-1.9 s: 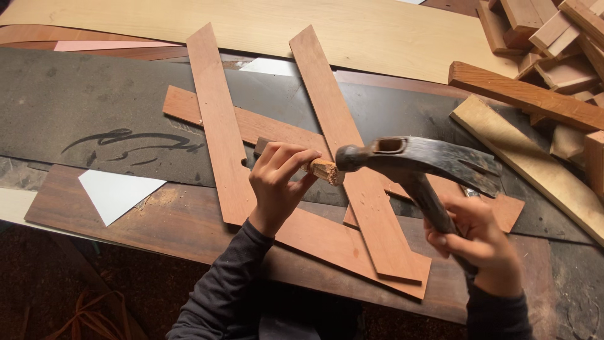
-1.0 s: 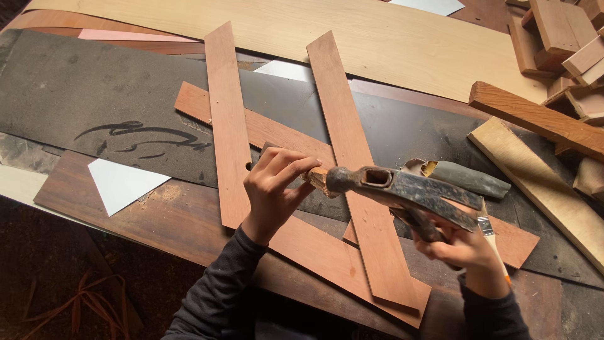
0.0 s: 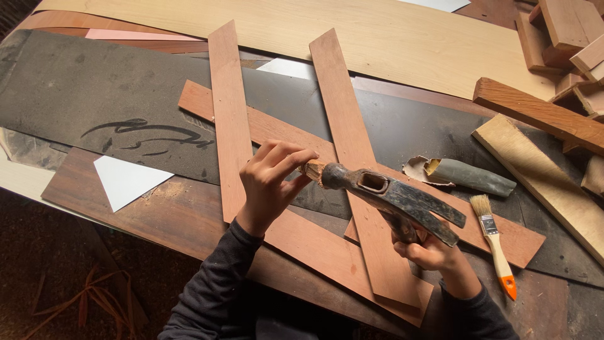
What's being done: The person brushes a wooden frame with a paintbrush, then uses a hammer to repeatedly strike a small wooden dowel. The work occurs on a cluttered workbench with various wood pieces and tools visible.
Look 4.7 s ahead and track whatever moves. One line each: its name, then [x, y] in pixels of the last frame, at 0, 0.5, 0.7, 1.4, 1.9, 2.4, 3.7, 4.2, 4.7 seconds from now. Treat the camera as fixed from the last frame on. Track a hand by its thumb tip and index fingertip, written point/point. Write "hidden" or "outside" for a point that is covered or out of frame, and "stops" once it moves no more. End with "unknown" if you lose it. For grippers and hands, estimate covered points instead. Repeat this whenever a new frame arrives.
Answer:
claw hammer with black handle: [396, 210] [422, 229] [394, 224] [390, 199] [384, 206] [384, 208] [383, 212] [386, 206] [399, 192]
chisel with frayed wooden handle: [305, 167] [305, 168] [303, 169] [303, 171] [301, 172] [296, 172] [291, 171] [289, 170] [285, 166]
left hand: [320, 169]/[313, 154] [317, 170]/[311, 154] [316, 169]/[310, 155] [316, 172]/[309, 154] [311, 173]/[307, 153] [308, 174]/[302, 153] [305, 175]/[297, 153] [306, 175]/[296, 154] [301, 167]/[291, 151]
right hand: [404, 247]/[389, 214] [396, 267]/[389, 247] [365, 268]/[363, 259] [368, 253]/[362, 248] [365, 255]/[358, 246] [364, 258]/[360, 255] [376, 260]/[370, 249] [379, 253]/[370, 239] [397, 250]/[387, 239]

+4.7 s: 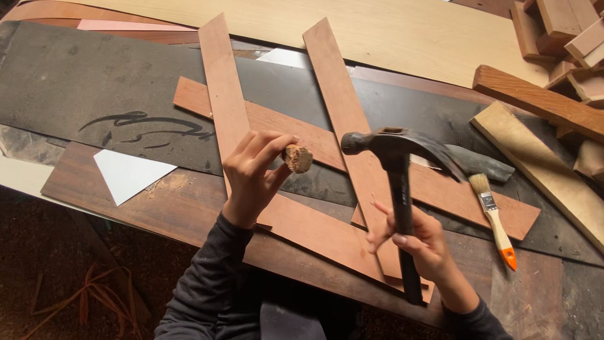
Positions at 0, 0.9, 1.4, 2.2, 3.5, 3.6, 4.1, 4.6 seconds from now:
claw hammer with black handle: [398, 179] [379, 209] [410, 226] [422, 225] [370, 155] [359, 143] [323, 170] [339, 184]
chisel with frayed wooden handle: [287, 154] [253, 161] [247, 163] [245, 171] [229, 154] [229, 153] [225, 153] [224, 154]
frame of crossed wooden slats: [300, 165] [315, 173] [327, 187] [325, 193] [319, 183] stops
left hand: [303, 155]/[293, 139] [283, 163]/[260, 139] [280, 166]/[253, 142] [260, 172]/[249, 149] [240, 157]/[232, 138] [242, 157]/[231, 137] [235, 153]/[224, 135] [240, 155]/[225, 136]
right hand: [397, 236]/[387, 226] [387, 247]/[374, 224] [417, 276]/[403, 247] [423, 273]/[413, 256] [371, 222]/[362, 202] [361, 215]/[354, 196] [341, 224]/[331, 198] [360, 234]/[347, 213]

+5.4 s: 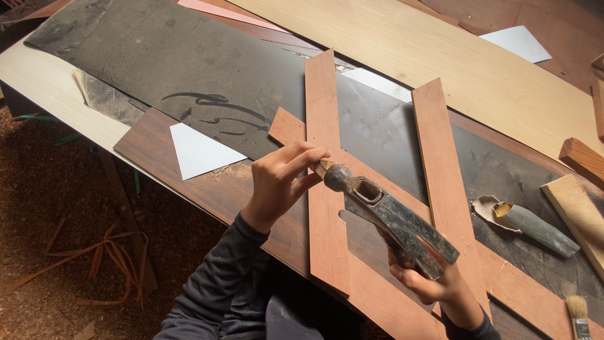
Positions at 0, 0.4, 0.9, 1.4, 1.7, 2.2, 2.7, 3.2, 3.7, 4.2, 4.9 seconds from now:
claw hammer with black handle: [389, 222] [454, 268] [392, 225] [423, 238] [388, 229] [419, 237] [438, 248] [395, 218] [392, 208] [417, 214] [410, 250]
chisel with frayed wooden handle: [317, 165] [319, 165] [319, 166] [329, 168] [320, 172] [323, 171] [323, 167] [322, 163] [286, 150] [316, 176] [313, 169]
left hand: [331, 172]/[326, 152] [330, 172]/[325, 150] [333, 171]/[327, 152] [338, 173]/[334, 155] [338, 181]/[334, 163] [334, 177]/[328, 157] [335, 172]/[329, 153] [332, 167]/[325, 151] [311, 155]/[295, 135] [329, 179]/[326, 161] [324, 172]/[319, 153]
right hand: [404, 276]/[396, 243] [420, 295]/[417, 252] [397, 268]/[393, 258] [394, 274]/[388, 253] [391, 267]/[388, 246] [408, 276]/[422, 268] [416, 281]/[429, 278] [387, 265]/[383, 253] [392, 256]/[388, 226] [412, 271]/[407, 227] [391, 284]/[398, 274]

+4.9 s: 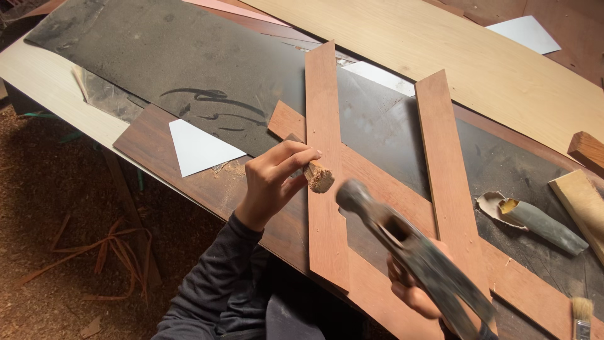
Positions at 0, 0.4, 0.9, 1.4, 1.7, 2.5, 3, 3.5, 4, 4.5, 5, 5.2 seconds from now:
claw hammer with black handle: [411, 250] [385, 222] [386, 225] [386, 216] [392, 208] [371, 221] [400, 196] [405, 206] [407, 210] [396, 214] [386, 240] [369, 220]
chisel with frayed wooden handle: [311, 168] [310, 168] [309, 169] [309, 165] [309, 165] [309, 160] [283, 151] [287, 161] [286, 160] [292, 157] [302, 159] [301, 160]
left hand: [323, 171]/[317, 152] [322, 171]/[317, 152] [322, 171]/[316, 152] [321, 169]/[314, 151] [320, 169]/[314, 151] [321, 167]/[316, 146] [300, 155]/[291, 135] [307, 167]/[296, 146] [305, 167]/[294, 145] [310, 163]/[300, 146] [310, 164]/[307, 146] [311, 163]/[307, 144]
right hand: [391, 284]/[398, 275] [381, 269]/[377, 253] [386, 268]/[381, 257] [377, 267]/[376, 261] [385, 266]/[384, 261] [372, 267]/[365, 253] [390, 256]/[386, 246] [394, 265]/[387, 253] [396, 269]/[392, 261] [388, 272]/[382, 262] [377, 276]/[373, 262] [371, 267]/[368, 260]

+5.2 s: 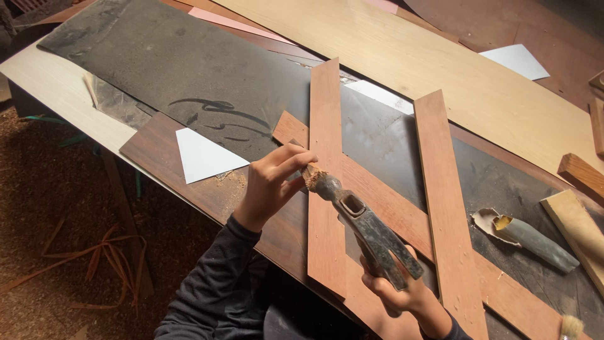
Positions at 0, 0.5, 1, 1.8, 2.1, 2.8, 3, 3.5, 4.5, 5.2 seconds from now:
claw hammer with black handle: [370, 231] [359, 230] [370, 228] [422, 267] [364, 232] [373, 226] [371, 214] [370, 220] [409, 187] [401, 190]
chisel with frayed wooden handle: [308, 170] [306, 167] [309, 167] [312, 167] [312, 165] [310, 163] [312, 162] [314, 162] [270, 154] [274, 154]
left hand: [317, 173]/[314, 155] [318, 170]/[316, 153] [316, 173]/[316, 154] [317, 173]/[317, 154] [317, 171]/[317, 154] [320, 173]/[320, 154] [321, 172]/[322, 153] [321, 170]/[322, 154] [291, 154]/[289, 136] [293, 159]/[285, 141]
right hand: [371, 277]/[369, 270] [359, 280]/[364, 272] [367, 276]/[364, 257] [368, 285]/[377, 263] [356, 269]/[358, 263] [360, 266]/[360, 260] [363, 262]/[364, 260] [363, 264]/[365, 266] [381, 242]/[378, 243] [374, 247]/[374, 246]

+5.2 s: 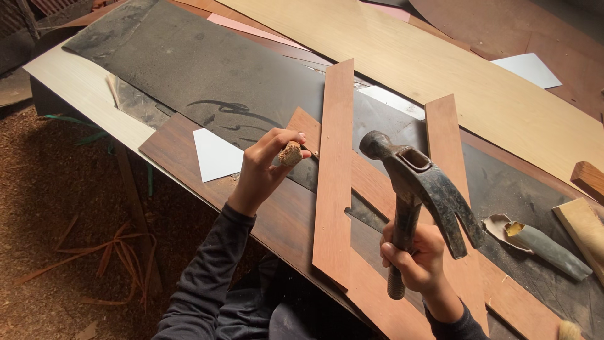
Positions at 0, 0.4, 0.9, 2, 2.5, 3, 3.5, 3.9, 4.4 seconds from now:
claw hammer with black handle: [413, 189] [376, 199] [374, 213] [356, 207] [360, 204] [368, 193] [373, 201] [370, 204] [372, 206]
chisel with frayed wooden handle: [291, 151] [301, 155] [308, 154] [308, 150] [311, 148] [276, 124] [290, 141] stops
left hand: [309, 157]/[302, 139] [320, 155]/[315, 140] [322, 157]/[318, 141] [320, 157]/[317, 138] [324, 154]/[322, 137] [295, 132]/[285, 116] [310, 145]/[303, 126] stops
right hand: [386, 244]/[386, 243] [365, 248]/[363, 245] [359, 255]/[356, 242] [350, 248]/[351, 243] [349, 244]/[351, 245] [364, 235]/[361, 238] [365, 245]/[363, 241] [360, 249]/[361, 246] [354, 251]/[355, 252]

